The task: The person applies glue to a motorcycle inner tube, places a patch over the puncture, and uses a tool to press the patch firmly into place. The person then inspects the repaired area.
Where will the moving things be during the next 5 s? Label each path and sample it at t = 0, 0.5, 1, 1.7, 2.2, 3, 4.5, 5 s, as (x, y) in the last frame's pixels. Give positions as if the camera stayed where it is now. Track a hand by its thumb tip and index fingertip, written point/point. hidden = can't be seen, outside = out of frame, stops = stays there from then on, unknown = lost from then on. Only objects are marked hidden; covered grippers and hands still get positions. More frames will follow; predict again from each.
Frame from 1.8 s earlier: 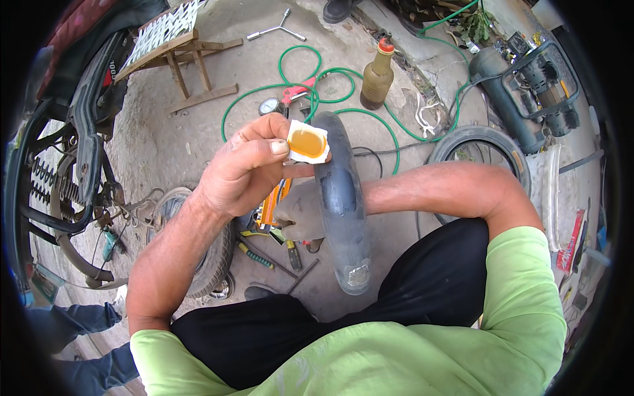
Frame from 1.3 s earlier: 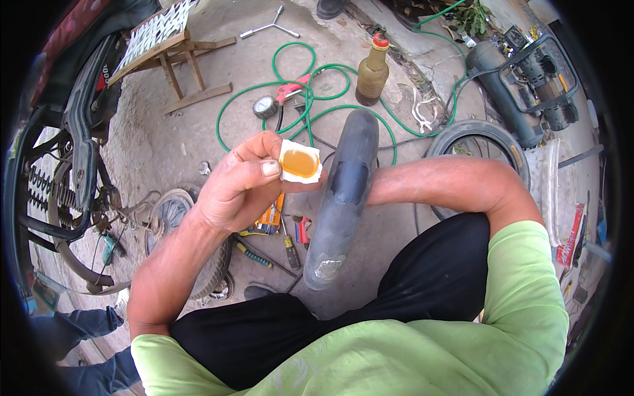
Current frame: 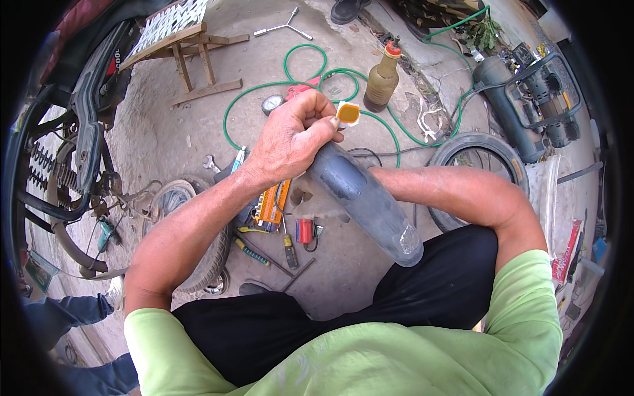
gray rubber inner tube: (357, 198) (317, 205) (293, 176) (306, 191) (298, 188) (293, 190) stops
orange tire patch with white backing: (348, 114) (303, 113) (232, 143) (246, 157) (240, 168) (247, 168) stops
left hand: (331, 121)/(329, 120) (288, 124)/(286, 124) (204, 165)/(201, 157) (229, 175)/(222, 166) (211, 186)/(208, 180) (218, 186)/(218, 180) stops
right hand: (325, 214)/(308, 201) (306, 177)/(290, 196) (293, 231)/(280, 187) (300, 221)/(292, 194) (290, 228)/(287, 197) (287, 233)/(282, 204) (284, 234)/(277, 201) (285, 233)/(278, 197)

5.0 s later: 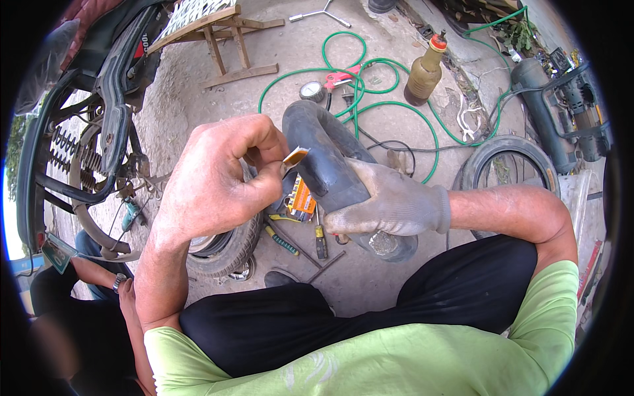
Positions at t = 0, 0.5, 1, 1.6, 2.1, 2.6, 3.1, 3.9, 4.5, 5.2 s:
gray rubber inner tube: (336, 181) (334, 180) (334, 180) (338, 177) (338, 176) (337, 176) (337, 175) (373, 173) (344, 162) (339, 155)
orange tire patch with white backing: (295, 156) (290, 152) (296, 157) (309, 158) (314, 160) (317, 167) (313, 163) (321, 153) (327, 146) (335, 151)
left hand: (262, 172)/(260, 166) (258, 165)/(256, 161) (269, 168)/(266, 158) (284, 180)/(289, 170) (288, 184)/(295, 174) (290, 186)/(300, 176) (289, 172)/(286, 159) (374, 163)/(357, 142) (304, 119)/(305, 136) (346, 140)/(350, 142)
right hand: (327, 229)/(319, 189) (324, 226)/(317, 192) (325, 225)/(317, 188) (326, 221)/(316, 188) (325, 219)/(318, 188) (322, 216)/(316, 189) (323, 214)/(316, 181) (331, 237)/(329, 202) (320, 186)/(315, 166) (320, 196)/(317, 162)

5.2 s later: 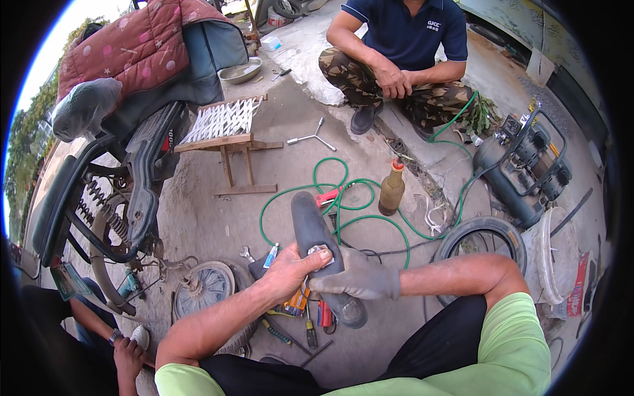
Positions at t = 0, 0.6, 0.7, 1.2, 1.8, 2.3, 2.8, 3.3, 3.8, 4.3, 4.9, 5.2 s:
gray rubber inner tube: (323, 259) (318, 246) (320, 246) (319, 246) (322, 239) (323, 240) (326, 238) (327, 242) (330, 248) (362, 219) (381, 207) (384, 206)
orange tire patch with white backing: (320, 256) (324, 254) (325, 252) (322, 251) (325, 241) (330, 243) (332, 242) (330, 238) (329, 233) (347, 191) (370, 169) (367, 162)
left hand: (327, 249)/(330, 251) (323, 246)/(330, 239) (325, 244)/(328, 241) (334, 251)/(334, 241) (328, 235)/(332, 232) (330, 234)/(330, 229) (331, 235)/(331, 227) (326, 224)/(330, 227) (321, 218)/(329, 224) (295, 193)/(320, 202) (303, 240)/(301, 239) (332, 250)/(333, 240)
right hand: (310, 283)/(309, 264) (311, 286)/(307, 260) (312, 286)/(308, 263) (313, 283)/(310, 263) (315, 278)/(312, 264) (319, 278)/(315, 266) (322, 278)/(317, 267) (317, 278)/(315, 266) (318, 273)/(317, 267) (351, 191)/(331, 213) (377, 163)/(330, 192) (373, 169)/(337, 191)

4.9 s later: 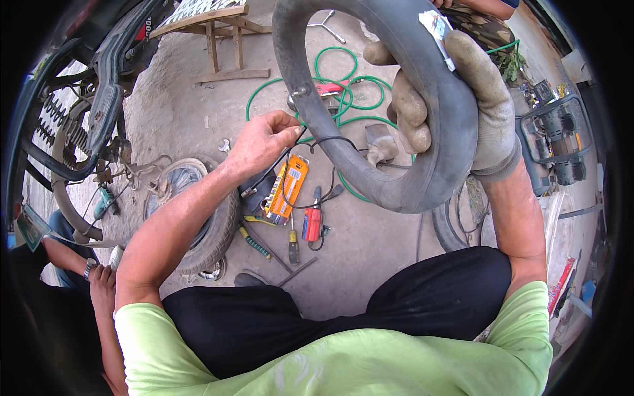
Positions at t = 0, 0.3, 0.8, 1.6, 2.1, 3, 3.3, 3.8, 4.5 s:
gray rubber inner tube: (444, 94) (440, 96) (402, 111) (384, 129) (374, 119) (384, 103) (378, 108) (385, 122) (382, 132)
orange tire patch with white backing: (437, 35) (426, 29) (379, 53) (360, 82) (365, 80) (387, 71) (382, 75) (371, 71) (366, 79)
red rotary tool with black cord: (312, 224) (312, 224) (312, 224) (311, 223) (312, 224) (313, 223) (306, 229) (319, 219) (315, 172)
left hand: (298, 131)/(295, 131) (332, 149)/(335, 137) (329, 170)/(330, 161) (219, 123)/(222, 122) (191, 128)/(193, 130) (210, 134)/(205, 119) (283, 143)/(280, 133) (246, 110)/(249, 121) (171, 42)/(185, 42)
right hand: (453, 29)/(362, 55) (435, 41)/(370, 60) (394, 48)/(338, 82) (361, 80)/(339, 111) (372, 73)/(340, 104) (390, 62)/(346, 92) (389, 64)/(340, 96) (376, 66)/(338, 96) (370, 77)/(340, 103)

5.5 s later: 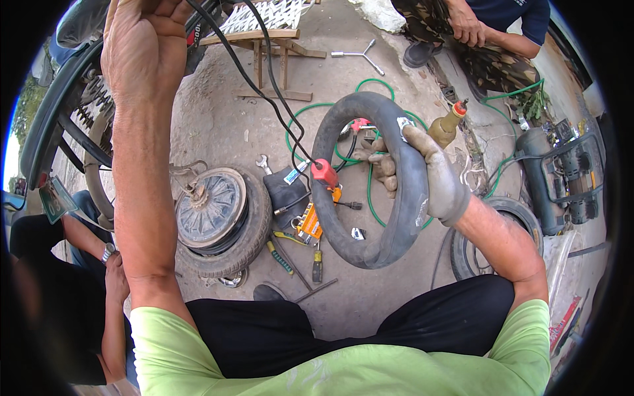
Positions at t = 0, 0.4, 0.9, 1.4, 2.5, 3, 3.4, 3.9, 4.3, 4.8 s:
gray rubber inner tube: (410, 173) (409, 177) (405, 179) (400, 182) (381, 143) (381, 164) (382, 152) (408, 138) (402, 162) (420, 187)
orange tire patch with white backing: (405, 127) (402, 132) (399, 140) (395, 150) (391, 151) (383, 149) (391, 145) (410, 108) (392, 128) (413, 157)
red rotary tool with black cord: (324, 173) (309, 162) (256, 150) (256, 142) (265, 138) stops
left hand: outside (108, 9)/outside (102, 24)/(116, 11) (166, 30)/(173, 29) (392, 135)/(393, 136) (392, 158)/(385, 153) (393, 160)/(386, 141) (353, 152)/(342, 135) (315, 263)/(312, 257) (317, 273)/(329, 264)
right hand: (407, 126)/(378, 148) (404, 131)/(377, 153) (402, 138)/(375, 158) (398, 151)/(370, 167) (373, 195)/(363, 173) (355, 199)/(359, 192) (361, 197)/(364, 188) (394, 163)/(377, 152) (401, 164)/(378, 168) (388, 165)/(365, 172)

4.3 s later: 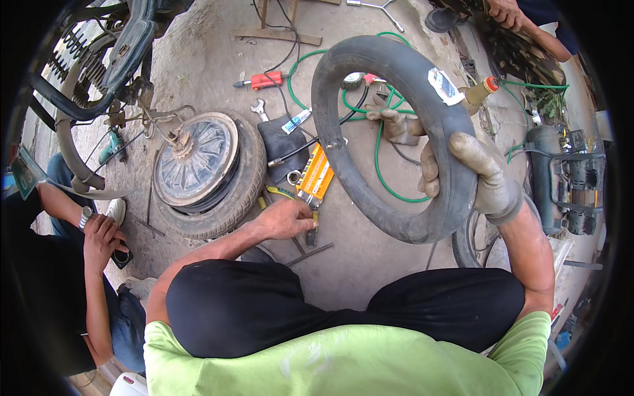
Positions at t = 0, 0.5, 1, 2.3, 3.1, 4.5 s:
gray rubber inner tube: (451, 129) (449, 159) (445, 187) (434, 187) (427, 187) (420, 211)
orange tire patch with white backing: (445, 86) (447, 125) (469, 245) hidden hidden (425, 266)
yellow and black screwdriver: (312, 231) (321, 226) (310, 188) (258, 161) (250, 185) (264, 184)
left hand: (313, 225)/(310, 217) (313, 233)/(327, 224) (317, 205)/(319, 188) (297, 158)/(303, 153) (289, 166)/(295, 159) (300, 167)/(305, 164)
right hand: (455, 131)/(415, 128) (418, 126)/(388, 130) (358, 186)/(353, 169) (332, 160)/(327, 157) (316, 157)/(310, 155) (322, 165)/(321, 168)

